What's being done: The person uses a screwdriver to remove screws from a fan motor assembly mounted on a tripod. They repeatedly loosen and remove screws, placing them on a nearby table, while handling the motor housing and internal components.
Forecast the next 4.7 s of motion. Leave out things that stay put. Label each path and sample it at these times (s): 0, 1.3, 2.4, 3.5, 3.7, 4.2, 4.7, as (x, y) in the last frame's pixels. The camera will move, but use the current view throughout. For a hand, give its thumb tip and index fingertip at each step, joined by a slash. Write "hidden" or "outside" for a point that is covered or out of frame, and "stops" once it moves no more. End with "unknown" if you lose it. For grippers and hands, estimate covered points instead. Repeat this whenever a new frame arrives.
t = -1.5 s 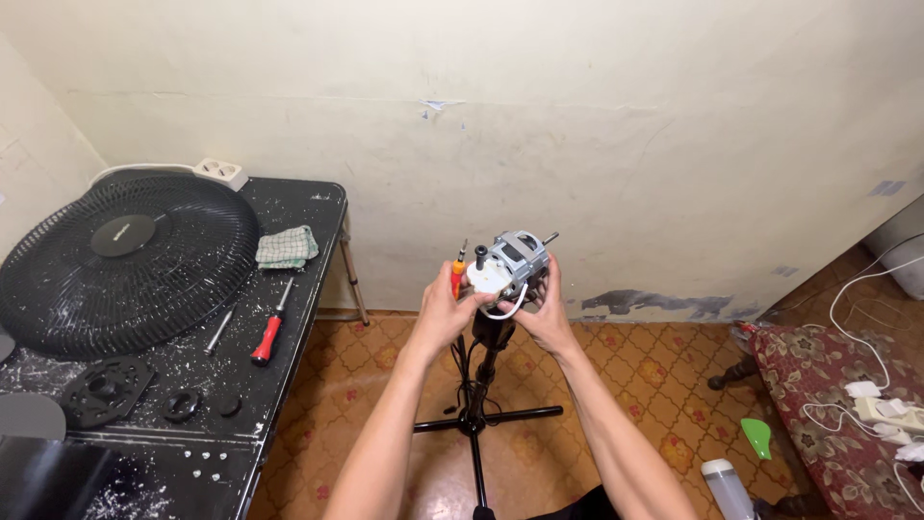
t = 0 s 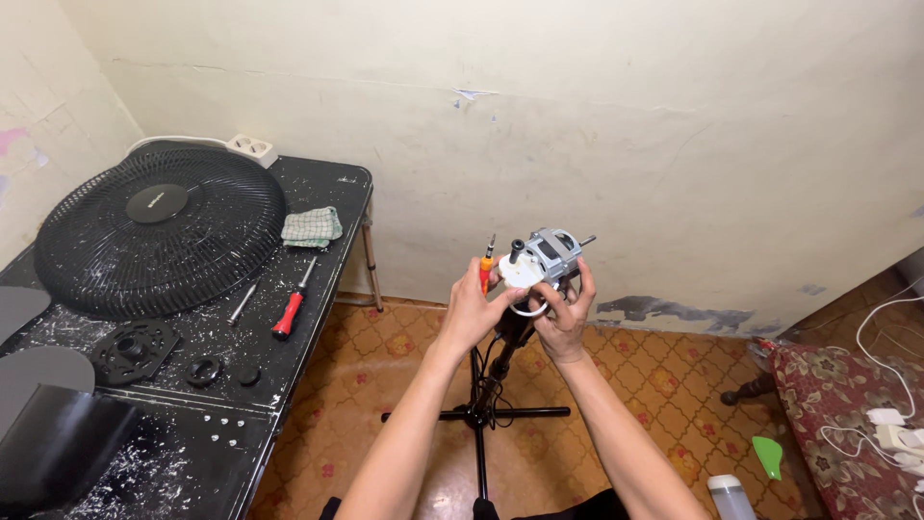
red and orange screwdriver: (487, 267) (507, 313) (513, 308) stops
left hand: (524, 290)/(497, 263) (510, 319)/(501, 318) (515, 316)/(506, 313) (528, 317)/(506, 302) (523, 310)/(511, 306) stops

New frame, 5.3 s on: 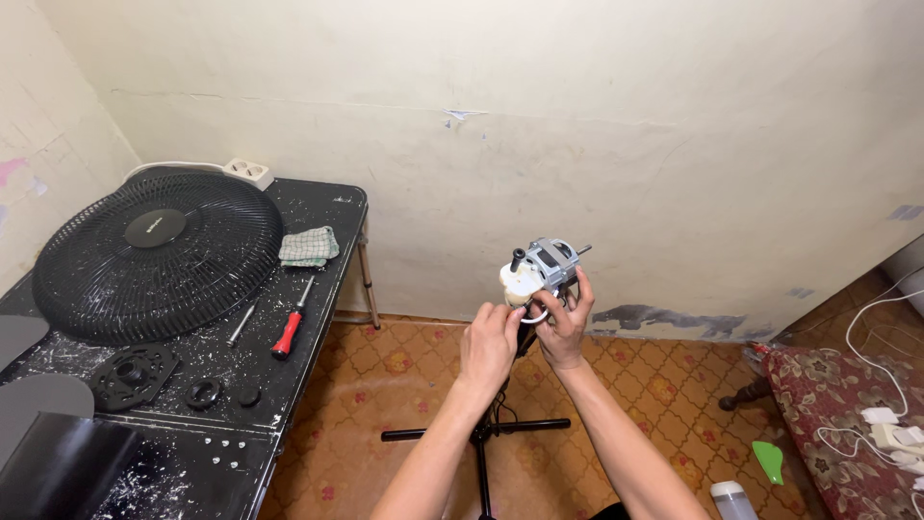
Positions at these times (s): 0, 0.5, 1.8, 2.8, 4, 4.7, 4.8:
left hand: (522, 310)/(511, 317) (525, 320)/(509, 314) (516, 303)/(506, 264) (530, 309)/(524, 270) (523, 313)/(515, 280) (532, 306)/(516, 273) (528, 310)/(508, 278)
right hand: (530, 301)/(537, 293) (532, 300)/(532, 292) (539, 316)/(529, 299) (542, 283)/(546, 304) stops

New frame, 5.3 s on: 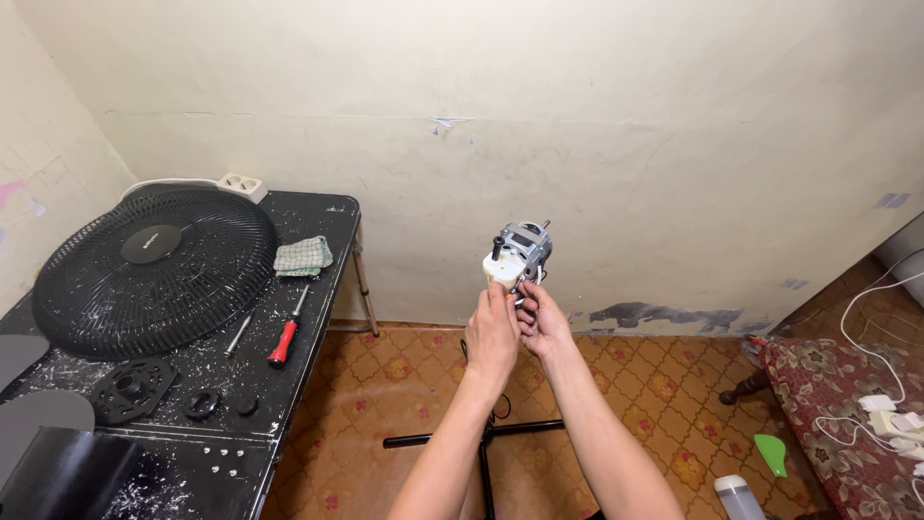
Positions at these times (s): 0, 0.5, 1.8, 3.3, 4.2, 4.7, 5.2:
red and orange screwdriver: (510, 300) (510, 299) (507, 297) (510, 290) (509, 290) (509, 294) (473, 291)
left hand: (513, 297)/(501, 291) (511, 306)/(504, 295) (514, 303)/(500, 293) (511, 298)/(501, 297) (511, 295)/(501, 291) (512, 301)/(500, 296) (494, 302)/(472, 302)

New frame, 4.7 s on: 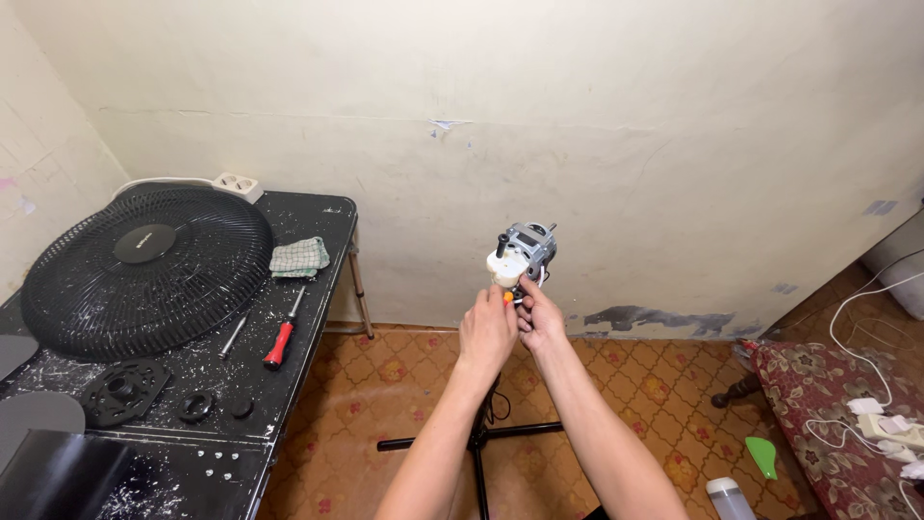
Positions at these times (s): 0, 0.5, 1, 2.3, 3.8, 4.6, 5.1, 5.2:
red and orange screwdriver: (508, 296) (473, 293) (484, 260) (500, 261) (444, 304) (429, 315) (454, 277) (461, 289)
fan motor on black stand: (524, 253) (522, 256) (526, 257) (522, 273) (513, 291) stops
small silver screw: hidden hidden hidden hidden (454, 353) (437, 371) (401, 377) (382, 374)
left hand: (511, 302)/(500, 297) (494, 304)/(472, 303) (515, 283)/(492, 251) (516, 314)/(511, 244) (418, 309)/(444, 288) (407, 320)/(431, 304) (344, 337)/(403, 300) (324, 339)/(388, 298)
right hand: (525, 277)/(526, 290) (524, 280)/(527, 292) (533, 288)/(529, 296) (533, 305)/(534, 320) (460, 362)/(461, 346) (453, 333)/(452, 291) (481, 291)/(483, 285) (468, 309)/(476, 303)

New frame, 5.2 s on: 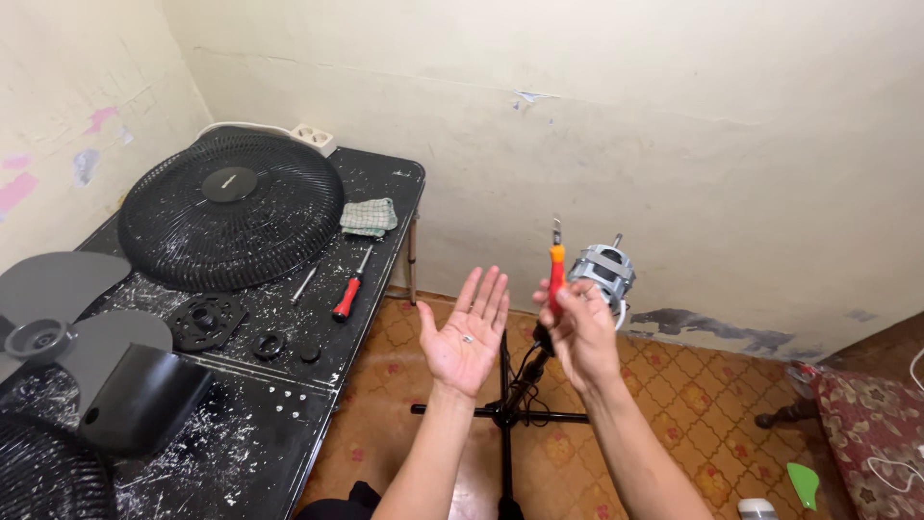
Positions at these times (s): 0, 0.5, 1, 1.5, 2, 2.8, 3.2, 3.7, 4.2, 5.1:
red and orange screwdriver: (557, 267) (484, 340) (452, 342) (455, 325) (446, 326) (439, 344) (444, 348) (460, 352) (492, 349) (580, 361)
small silver screw: (466, 339) (441, 337) (418, 341) (426, 337) (411, 332) (304, 356) (281, 424) hidden hidden hidden
left hand: (414, 297)/(481, 266) (382, 304)/(453, 268) (358, 308)/(427, 271) (394, 319)/(420, 299) (409, 337)/(410, 323) (306, 365)/(305, 355) (281, 422)/(277, 417) (289, 437)/(284, 433) (288, 433)/(285, 427) (345, 377)/(336, 383)
right hand: (563, 289)/(570, 284) (461, 346)/(455, 338) (429, 349)/(429, 341) (440, 332)/(439, 340) (442, 334)/(432, 343) (437, 354)/(426, 361) (438, 363)/(432, 367) (454, 366)/(448, 369) (486, 361)/(478, 363) (590, 352)/(564, 362)

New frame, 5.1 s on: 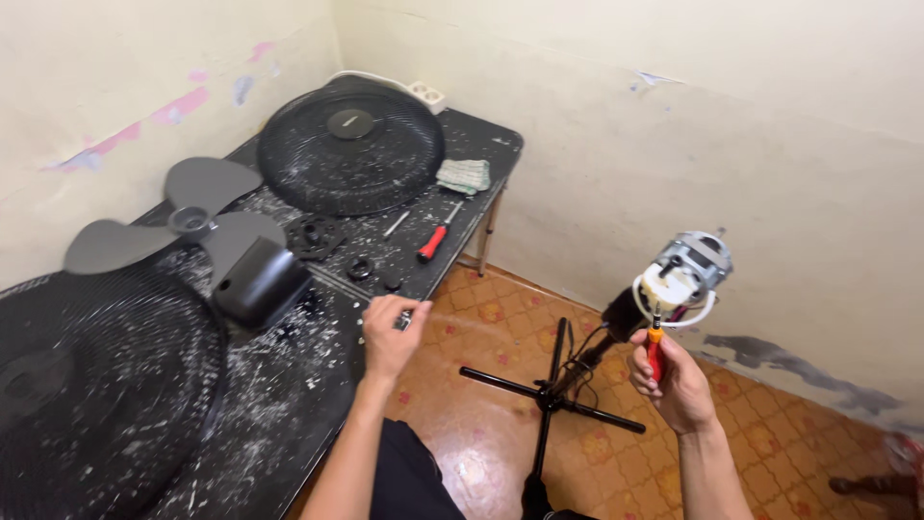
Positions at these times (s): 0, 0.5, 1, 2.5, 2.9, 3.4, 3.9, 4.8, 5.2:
red and orange screwdriver: (654, 344) (723, 374) (722, 378) (733, 386) (710, 365) (721, 322) (724, 324) (710, 319) (698, 319)
fan motor on black stand: (684, 273) (684, 273) (704, 280) (713, 262) (648, 249) (648, 250) (666, 252) (695, 254) (698, 255)
left hand: (427, 303)/(418, 307) (635, 322)/(655, 225) (676, 339)/(689, 234) (692, 317)/(662, 279) (655, 300)/(609, 287) (651, 308)/(615, 258) (651, 307)/(639, 250) (681, 287)/(673, 219) (677, 286)/(678, 214)
right hand: (667, 337)/(637, 341) (735, 372)/(711, 364) (734, 376)/(702, 363) (736, 385)/(718, 366) (715, 376)/(706, 372) (720, 330)/(721, 318) (724, 330)/(727, 319) (714, 319)/(707, 320) (707, 319)/(684, 329)

